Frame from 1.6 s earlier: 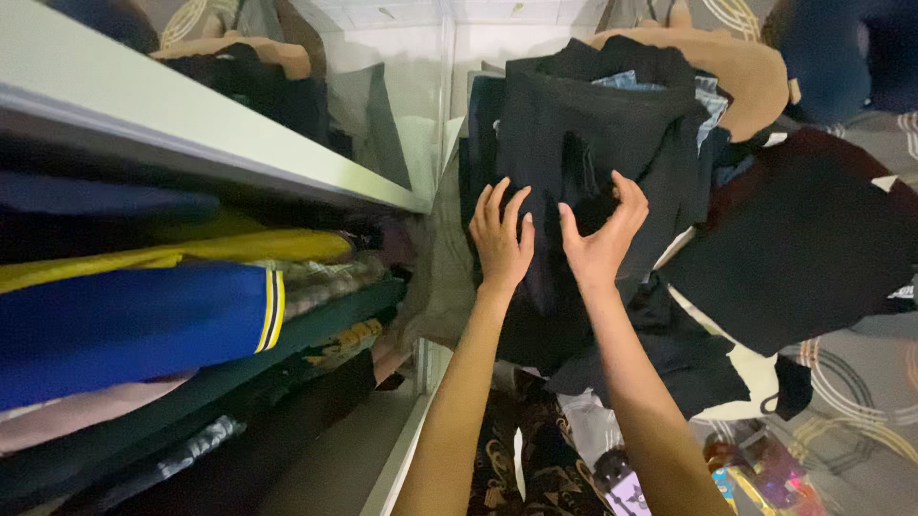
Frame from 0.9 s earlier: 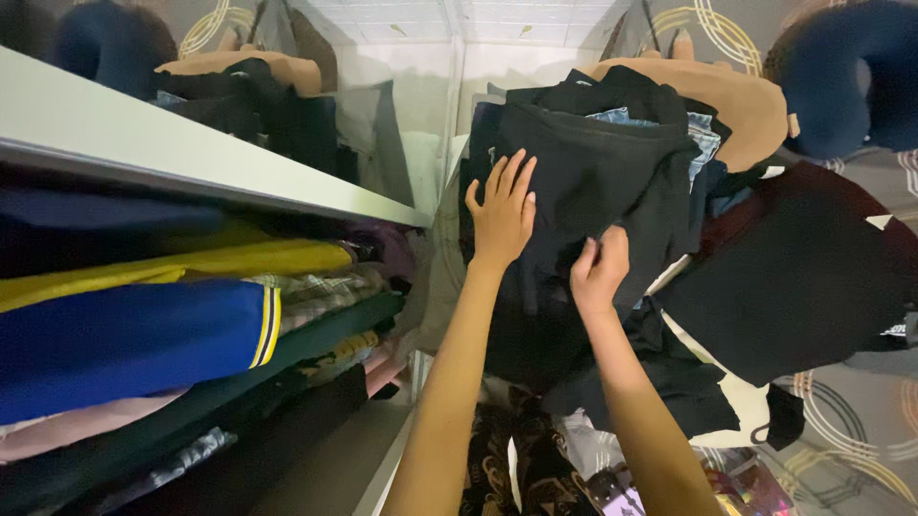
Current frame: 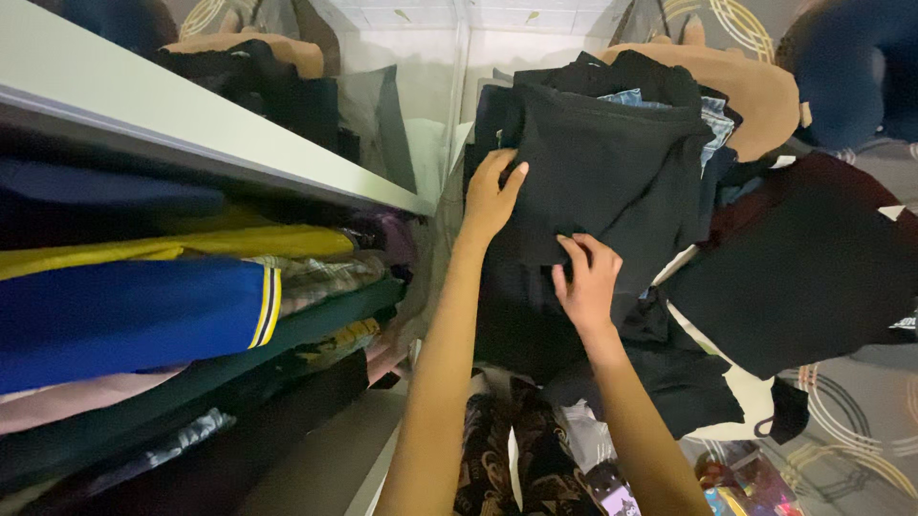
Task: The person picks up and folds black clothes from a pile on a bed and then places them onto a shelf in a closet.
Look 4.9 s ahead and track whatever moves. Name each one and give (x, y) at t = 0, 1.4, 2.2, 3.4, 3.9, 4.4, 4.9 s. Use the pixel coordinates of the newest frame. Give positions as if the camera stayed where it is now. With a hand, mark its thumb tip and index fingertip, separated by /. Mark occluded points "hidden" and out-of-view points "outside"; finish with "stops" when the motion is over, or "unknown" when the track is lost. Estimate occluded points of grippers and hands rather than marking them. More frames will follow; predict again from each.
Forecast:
black garment: (591, 222) (589, 233) (586, 235) (596, 256) (581, 257) (570, 260) (567, 263)
left hand: (522, 166)/(517, 152) (533, 209)/(526, 168) (549, 287)/(534, 253) (609, 338)/(597, 328) (586, 358)/(576, 350) (559, 367)/(549, 357) (546, 366)/(541, 359)
right hand: (557, 267)/(562, 239) (563, 276)/(564, 254) (573, 322)/(605, 297) (595, 365)/(600, 361) (584, 377)/(608, 360) (567, 379)/(592, 358) (565, 375)/(575, 383)

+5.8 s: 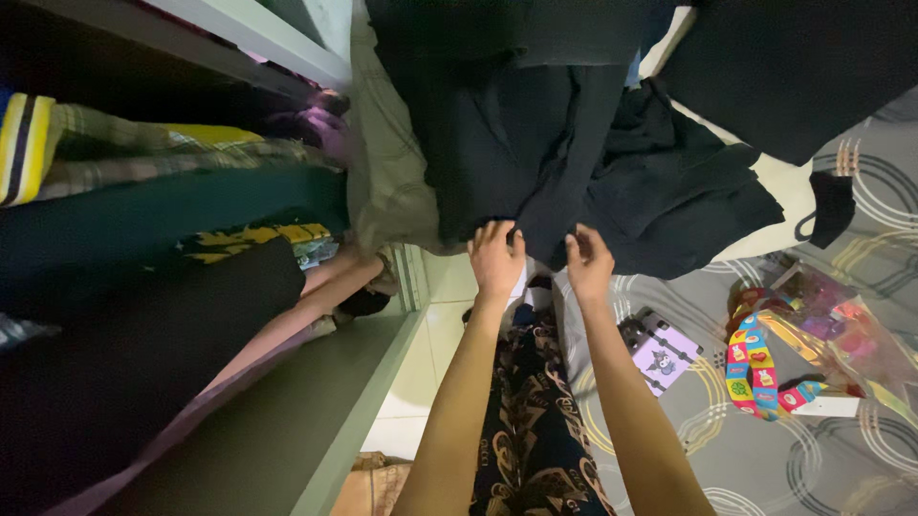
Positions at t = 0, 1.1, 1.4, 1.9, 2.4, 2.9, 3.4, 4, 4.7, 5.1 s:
black garment: (519, 103) (526, 97) (525, 101) (516, 99) (536, 54) (549, 27) outside outside outside outside
left hand: (518, 232)/(512, 223) (477, 212)/(451, 191) (466, 223)/(432, 215) (462, 253)/(443, 246) (464, 271)/(457, 265) (451, 259)/(448, 247) (397, 146)/(403, 132) outside outside outside
right hand: (570, 237)/(577, 230) (558, 250)/(568, 258) (557, 259)/(566, 257) (564, 270)/(579, 257) (591, 287)/(594, 279) (656, 268)/(655, 254) (697, 134)/(688, 116) outside outside outside

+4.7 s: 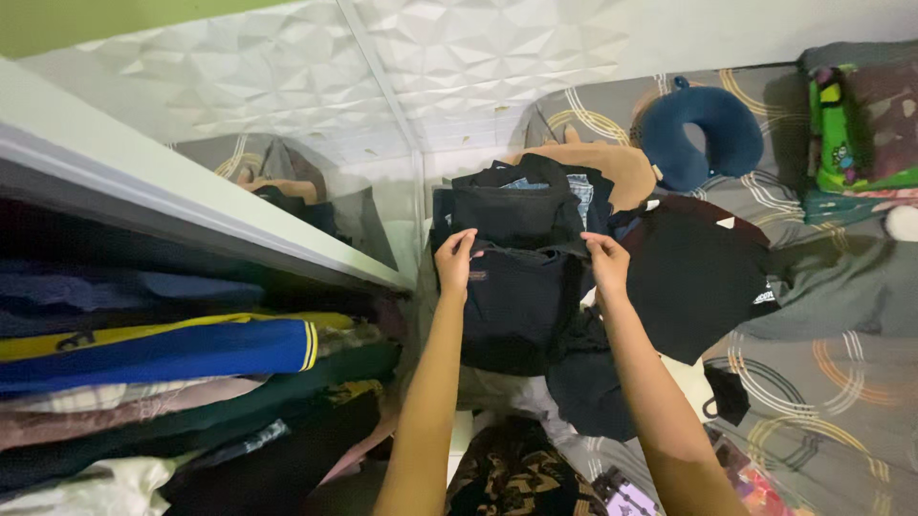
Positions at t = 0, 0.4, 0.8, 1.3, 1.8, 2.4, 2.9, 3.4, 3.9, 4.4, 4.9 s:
black garment: (524, 265) (521, 257) (513, 249) (513, 249) (519, 251) (516, 252) (517, 259) (514, 260) (520, 260) (520, 255) (517, 252)
left hand: (470, 234)/(475, 230) (463, 212)/(468, 211) (456, 206)/(457, 204) (454, 228)/(447, 227) (468, 276)/(459, 274) (450, 280)/(451, 286) (459, 304)/(455, 308) (460, 301)/(447, 298) (460, 302)/(449, 295) (463, 269)/(454, 260) (460, 257)/(454, 256)
right hand: (589, 242)/(583, 237) (579, 217)/(572, 214) (572, 212)/(565, 211) (563, 218)/(574, 213) (561, 269)/(574, 266) (564, 280)/(573, 285) (566, 308)/(577, 308) (573, 313)/(580, 315) (580, 309)/(585, 303) (569, 278)/(574, 277) (574, 262)/(579, 266)

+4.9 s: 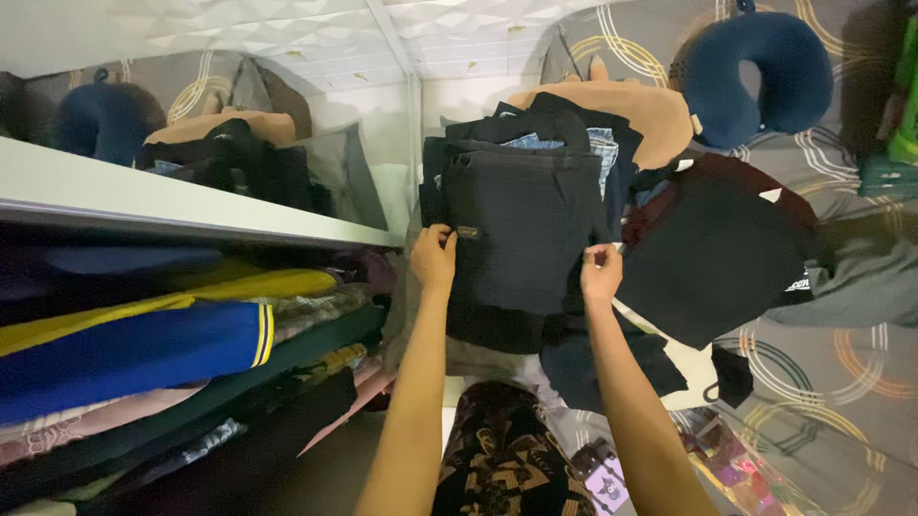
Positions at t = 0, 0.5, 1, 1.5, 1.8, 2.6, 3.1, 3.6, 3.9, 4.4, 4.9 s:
black garment: (521, 232) (519, 228) (521, 224) (521, 220) (520, 212) (533, 218) (553, 228) (538, 255) (523, 281) (500, 304) (498, 270)
left hand: (453, 235)/(446, 233) (438, 226)/(434, 228) (454, 199)/(451, 200) (453, 188)/(442, 193) (455, 188)/(433, 183) (494, 216)/(479, 200) (490, 240)/(508, 230) (504, 250)/(514, 236) (497, 252)/(508, 240) (454, 254)/(456, 232) (442, 242)/(441, 231)
right hand: (587, 248)/(593, 252) (591, 237)/(595, 240) (589, 220)/(591, 218) (580, 204)/(595, 212) (575, 205)/(599, 185) (500, 227)/(515, 216) (533, 222)/(538, 231) (532, 253)/(536, 248) (525, 275)/(528, 273) (535, 298)/(526, 281) (574, 236)/(566, 227)

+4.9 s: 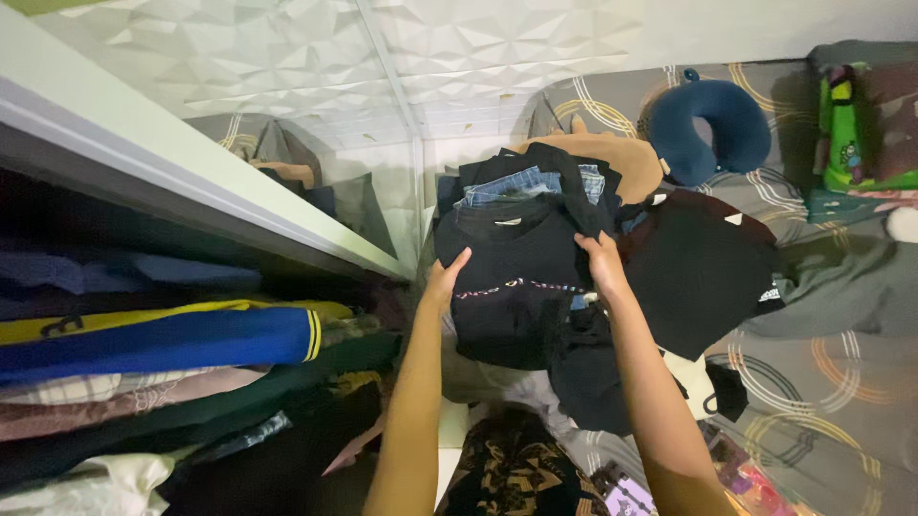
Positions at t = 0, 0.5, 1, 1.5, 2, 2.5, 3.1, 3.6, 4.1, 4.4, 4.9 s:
black garment: (516, 272) (522, 238) (524, 230) (521, 249) (523, 254) (527, 255) (524, 256) (514, 246) (463, 233) (420, 236) (331, 267)
left hand: (467, 252)/(462, 247) (467, 210)/(457, 198) (469, 213)/(463, 202) (456, 252)/(455, 239) (450, 268)/(466, 266) (474, 275)/(458, 268) (473, 270)/(462, 268) (457, 262)/(432, 260) (404, 267)/(390, 254) (361, 283)/(347, 267) (279, 345)/(263, 317)
right hand: (580, 236)/(572, 231) (578, 197)/(582, 170) (586, 188)/(585, 174) (606, 245)/(595, 229) (591, 279)/(582, 255) (569, 282)/(568, 256) (576, 281)/(566, 255) (581, 264)/(563, 236) (546, 236)/(522, 213) (513, 237)/(484, 208) (453, 250)/(404, 226)

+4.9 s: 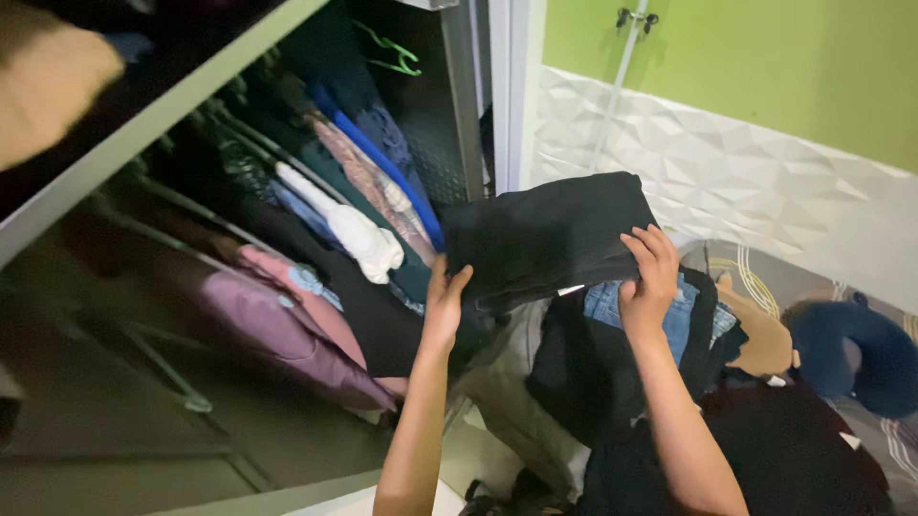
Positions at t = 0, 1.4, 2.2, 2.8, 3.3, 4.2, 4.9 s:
black garment: (545, 241) (292, 93) outside outside outside outside outside
left hand: (468, 269)/(461, 249) (180, 204)/(156, 155) outside outside outside outside outside
right hand: (637, 280)/(625, 240) (458, 86)/(456, 60) outside outside outside outside outside

